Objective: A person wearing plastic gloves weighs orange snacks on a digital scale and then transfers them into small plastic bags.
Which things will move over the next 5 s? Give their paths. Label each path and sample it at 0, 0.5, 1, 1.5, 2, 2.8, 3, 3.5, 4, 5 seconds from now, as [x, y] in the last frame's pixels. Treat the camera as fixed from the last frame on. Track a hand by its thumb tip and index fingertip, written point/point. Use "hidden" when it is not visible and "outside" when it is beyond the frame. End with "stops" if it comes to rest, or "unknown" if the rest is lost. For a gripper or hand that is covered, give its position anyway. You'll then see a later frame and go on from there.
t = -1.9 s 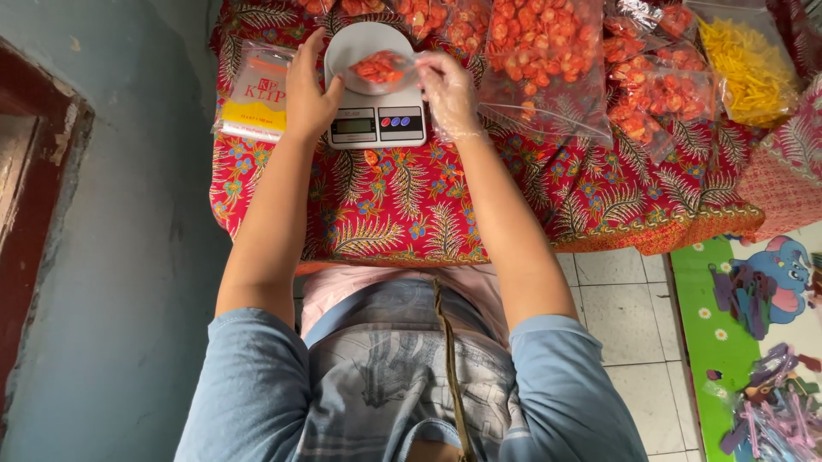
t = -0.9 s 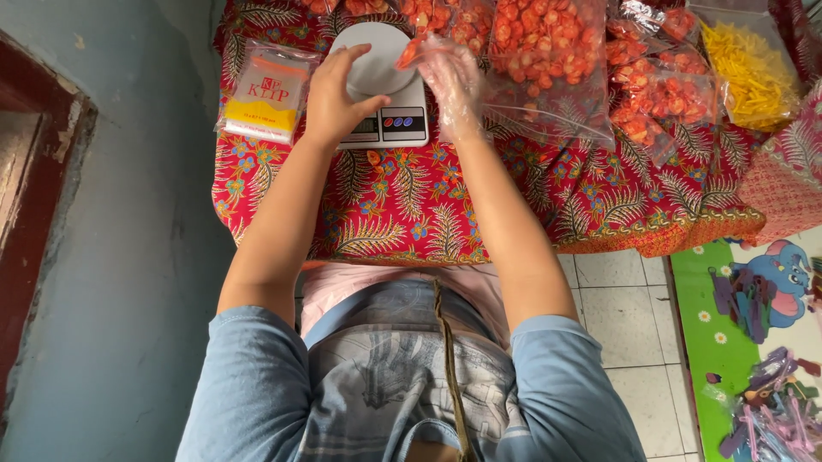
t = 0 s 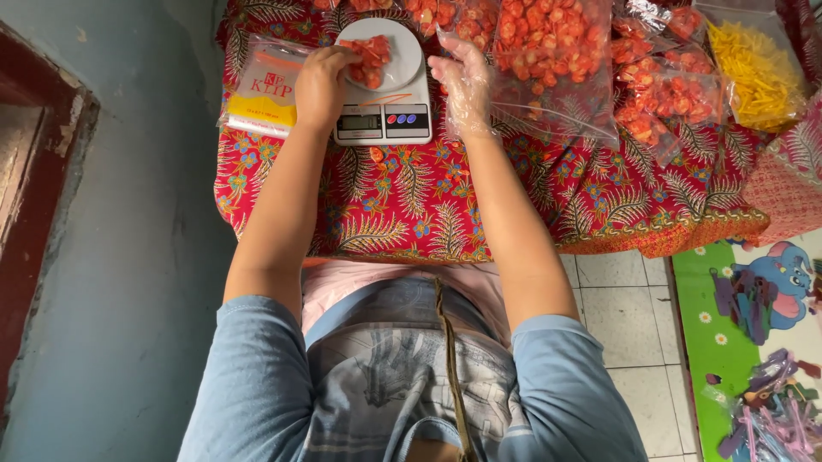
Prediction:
left hand: [342, 69]/[356, 59] [347, 72]/[353, 48] [351, 71]/[357, 50] [334, 59]/[344, 37] [286, 41]/[294, 22] [289, 45]/[295, 26] [290, 42]/[295, 26] [318, 55]/[312, 30] [380, 107]/[367, 78] [370, 85]/[373, 77]
right hand: [441, 63]/[445, 42] [448, 66]/[446, 43] [447, 65]/[446, 47] [474, 102]/[478, 111] [520, 142]/[525, 121] [532, 124]/[529, 103] [533, 118]/[529, 105] [535, 123]/[532, 105] [533, 124]/[532, 118] [387, 88]/[388, 89]

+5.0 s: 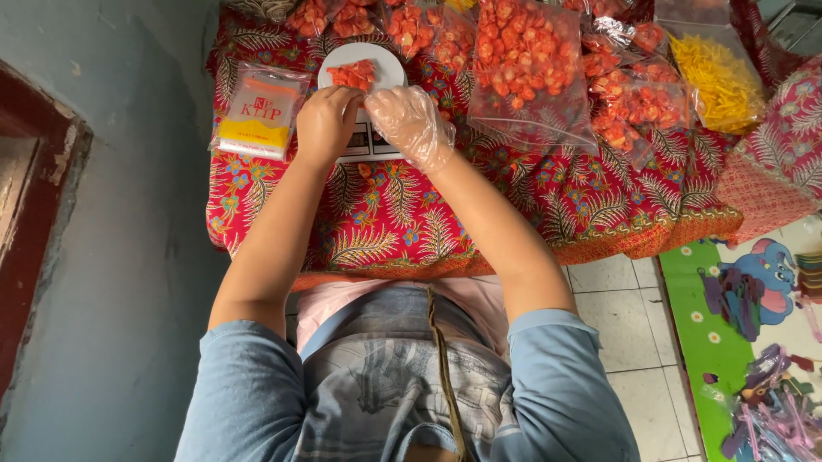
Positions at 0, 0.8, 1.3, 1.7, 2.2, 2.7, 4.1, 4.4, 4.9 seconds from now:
left hand: [356, 101]/[358, 94] [365, 108]/[367, 101] [367, 107]/[367, 101] [329, 81]/[330, 71] [347, 93]/[337, 67] [342, 90]/[342, 76] [324, 82]/[329, 74] [327, 82]/[327, 60] [330, 96]/[327, 67]
right hand: [373, 104]/[373, 104] [381, 104]/[388, 89] [382, 103]/[381, 73] [389, 97]/[387, 82] [382, 102]/[383, 98] [389, 94]/[386, 87] [394, 90]/[386, 88] [388, 95]/[381, 91] [411, 112]/[390, 92]

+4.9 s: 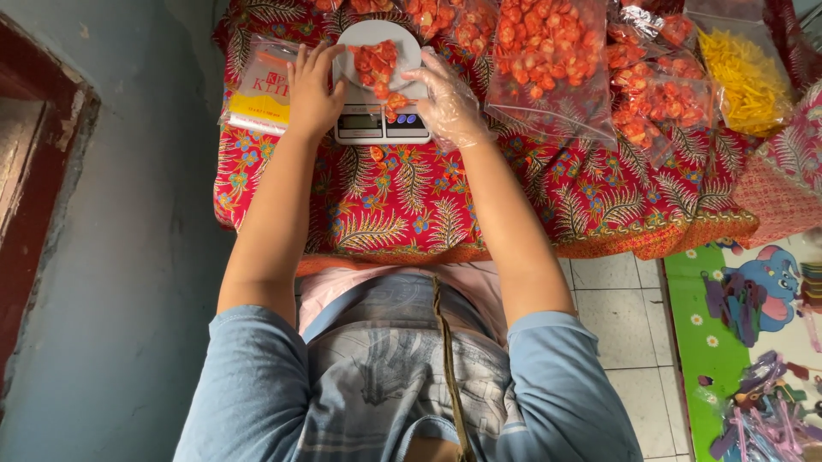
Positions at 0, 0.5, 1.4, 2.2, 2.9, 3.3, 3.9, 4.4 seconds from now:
small zip bag of orange snacks: [379, 73] [386, 76] [412, 74] [414, 73] [423, 69] stops
white digital kitchen scale: [380, 85] [380, 85] [383, 84] [381, 66] [394, 71] stops
left hand: [344, 79]/[342, 48] [372, 90]/[368, 79] [327, 74]/[322, 64] [343, 83]/[349, 73] [366, 104]/[361, 68] [368, 100]/[357, 70] [366, 94]/[352, 65] [365, 97]/[363, 78]
right hand: [427, 100]/[406, 78] [413, 82]/[419, 81] [428, 73]/[424, 63] [436, 73]/[427, 65] [445, 67]/[437, 66] stops

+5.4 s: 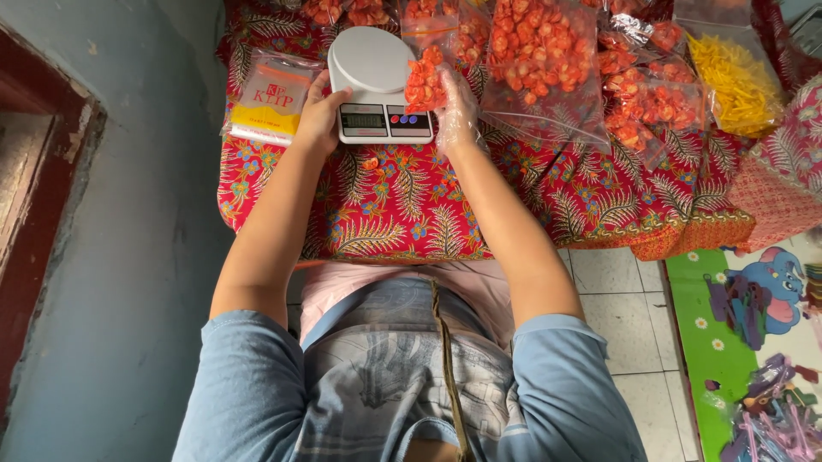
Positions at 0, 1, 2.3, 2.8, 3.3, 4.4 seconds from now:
small zip bag of orange snacks: [426, 74] [428, 73] [402, 66] [385, 79] [366, 69] [387, 86]
left hand: [346, 92]/[329, 70] [371, 120]/[382, 106] [376, 104]/[361, 76] [374, 102]/[371, 82] stops
right hand: [445, 73]/[439, 66] [447, 72]/[444, 72] [413, 90]/[417, 62] [387, 110]/[388, 89] [388, 104]/[388, 95] [385, 114]/[384, 95]

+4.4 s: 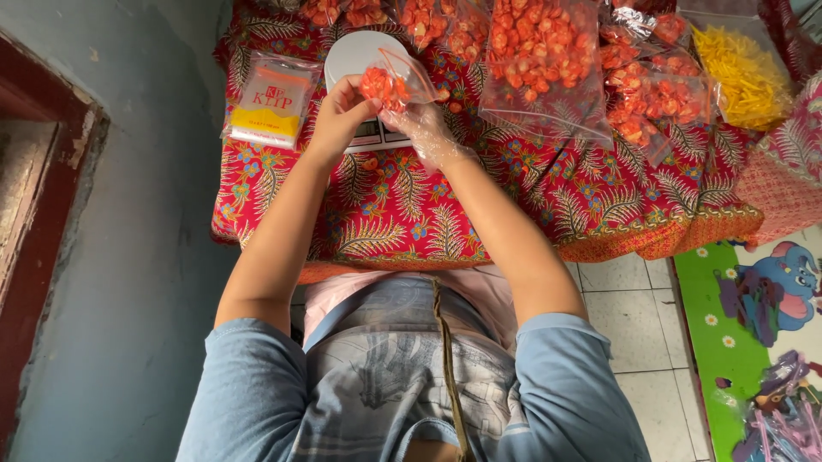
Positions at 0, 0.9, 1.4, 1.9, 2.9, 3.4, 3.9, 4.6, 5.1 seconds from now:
small zip bag of orange snacks: [389, 86] [382, 90] [386, 95] [384, 91] [387, 89] [389, 89] [397, 94] [390, 83] [366, 70]
left hand: [377, 103]/[376, 84] [371, 99]/[371, 88] [378, 111]/[379, 89] [376, 103]/[376, 87] [377, 105]/[369, 85] [367, 98]/[369, 77] [381, 124]/[386, 84] [352, 92]/[353, 64] [316, 76]/[318, 62]
right hand: [387, 115]/[386, 95] [419, 80]/[414, 72] [429, 75]/[427, 68] [398, 107]/[397, 85] [395, 103]/[397, 85] [398, 100]/[399, 82] [410, 88]/[408, 77] [405, 88]/[402, 78] [406, 83]/[380, 51]

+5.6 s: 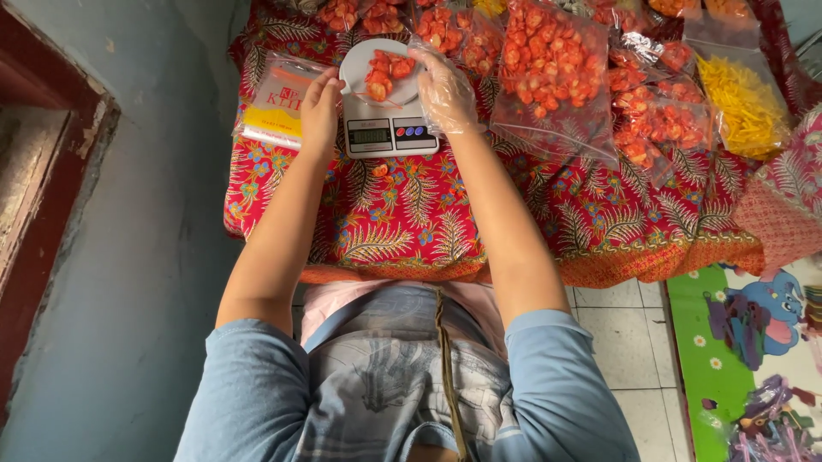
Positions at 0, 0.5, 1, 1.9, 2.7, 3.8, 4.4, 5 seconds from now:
small zip bag of orange snacks: [387, 76] [387, 62] [387, 62] [437, 28] [459, 31] [393, 59] stops
left hand: [334, 83]/[336, 71] [316, 72]/[330, 63] [305, 74]/[329, 63] [359, 107]/[341, 75] [338, 79]/[340, 70] [318, 62]/[333, 64] stops
right hand: [426, 76]/[412, 53] [402, 67]/[436, 6] [400, 149]/[414, 83] [462, 30]/[464, 27] [482, 44]/[480, 42] [438, 68]/[415, 61] [428, 64]/[418, 52] [389, 80]/[390, 50]

